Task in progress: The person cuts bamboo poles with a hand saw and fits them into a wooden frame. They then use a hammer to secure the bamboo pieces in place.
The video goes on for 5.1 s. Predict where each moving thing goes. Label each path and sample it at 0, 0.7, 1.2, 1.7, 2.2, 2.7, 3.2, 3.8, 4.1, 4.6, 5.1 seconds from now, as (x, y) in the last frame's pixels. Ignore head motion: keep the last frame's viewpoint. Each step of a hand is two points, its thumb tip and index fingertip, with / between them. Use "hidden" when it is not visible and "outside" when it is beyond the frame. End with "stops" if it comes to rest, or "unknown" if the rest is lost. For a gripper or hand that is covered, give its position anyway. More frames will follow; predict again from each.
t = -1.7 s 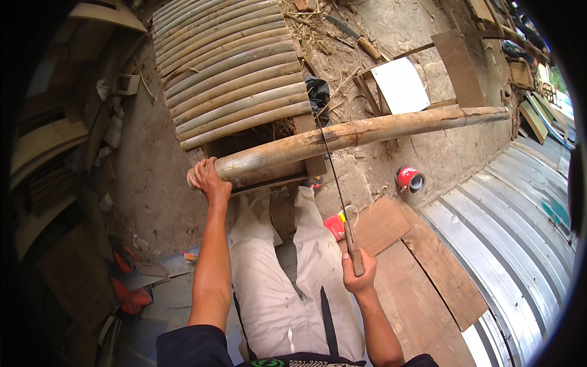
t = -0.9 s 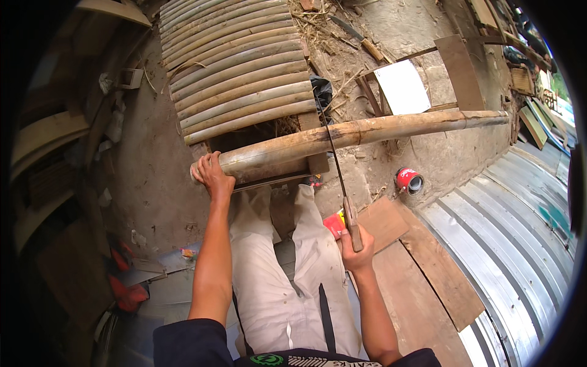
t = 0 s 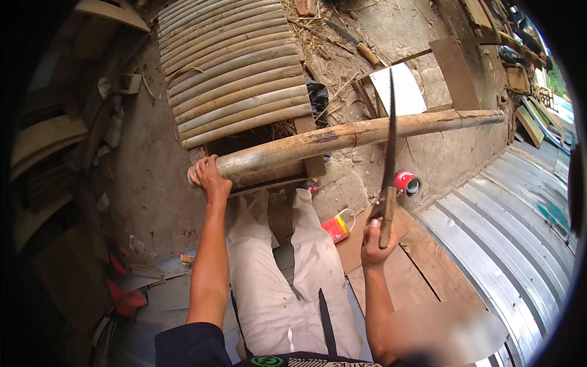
long bamboo pole: (353, 135) (353, 136) (352, 139) (361, 169) (323, 184) (297, 142) (275, 92) (277, 73) (271, 82) (266, 84) (240, 91)
hand saw with wooden handle: (390, 165) (365, 153) (361, 153) (375, 151) (340, 154) (295, 121) (295, 78) (337, 55) (363, 117) (356, 133) (346, 103)
left hand: (221, 178)/(216, 159) (219, 177)/(214, 156) (222, 177)/(216, 155) (229, 181)/(216, 162) (202, 216)/(190, 200) (208, 236)/(195, 221) (255, 244)/(234, 233) (315, 213)/(291, 211) (317, 208)/(287, 208) (311, 194)/(281, 203) (285, 203)/(260, 206)
right hand: (373, 219)/(371, 225) (389, 141)/(370, 146) (390, 135)/(374, 131) (409, 175)/(394, 161) (355, 181)/(350, 168) (307, 120)/(309, 127) (263, 65)/(287, 75) (348, 77)/(348, 77) (408, 155)/(406, 156) (421, 163)/(425, 163) (415, 137)/(419, 136)

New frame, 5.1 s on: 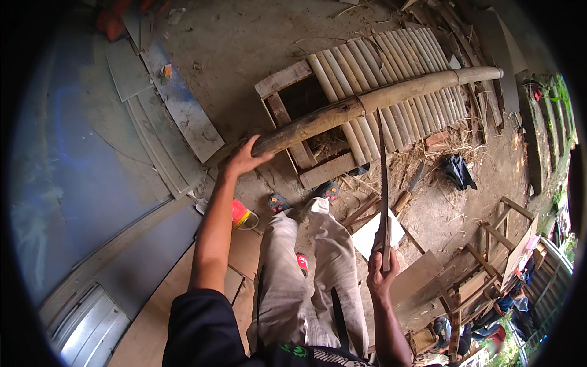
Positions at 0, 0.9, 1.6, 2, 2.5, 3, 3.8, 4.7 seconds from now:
long bamboo pole: (367, 103) (362, 88) (362, 95) (362, 107) (358, 110) (357, 112) (360, 110) (362, 112)
hand saw with wooden handle: (384, 193) (365, 170) (366, 170) (376, 180) (350, 173) (352, 160) (338, 167) (333, 157)
left hand: (271, 159)/(258, 135) (282, 179)/(268, 152) (267, 163)/(259, 140) (261, 176)/(255, 150) (249, 156)/(247, 134) (256, 161)/(253, 141) (261, 163)/(256, 143) (262, 163)/(258, 144)
right hand: (377, 252)/(376, 256) (366, 234)/(370, 239) (366, 227)/(369, 233) (369, 238)/(372, 244) (350, 237)/(354, 244) (356, 224)/(362, 230) (338, 213)/(341, 214) (335, 207)/(340, 213)

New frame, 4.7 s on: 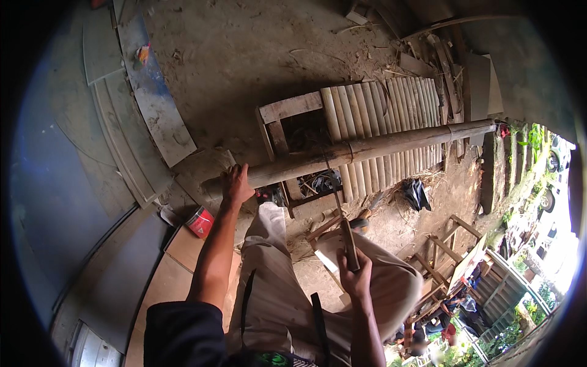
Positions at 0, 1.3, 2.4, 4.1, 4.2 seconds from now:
hand saw with wooden handle: (338, 206) (350, 201) (352, 209) stops
left hand: (248, 186)/(246, 166) (244, 196)/(239, 170) stops
right hand: (340, 253)/(341, 255) (362, 244)/(361, 252) (360, 253)/(364, 250) (368, 245)/(363, 247) (369, 244)/(364, 247)

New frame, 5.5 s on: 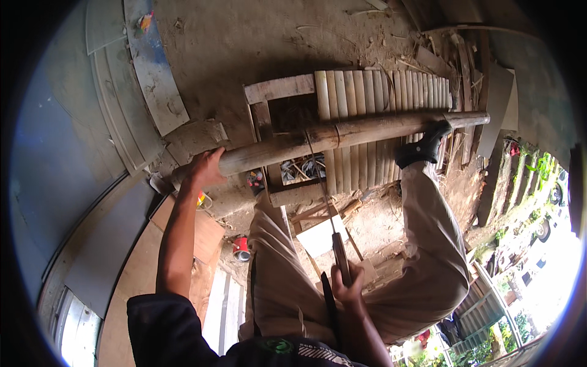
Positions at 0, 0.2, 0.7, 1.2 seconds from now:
hand saw with wooden handle: (328, 209) (321, 182) (331, 218) (320, 185)

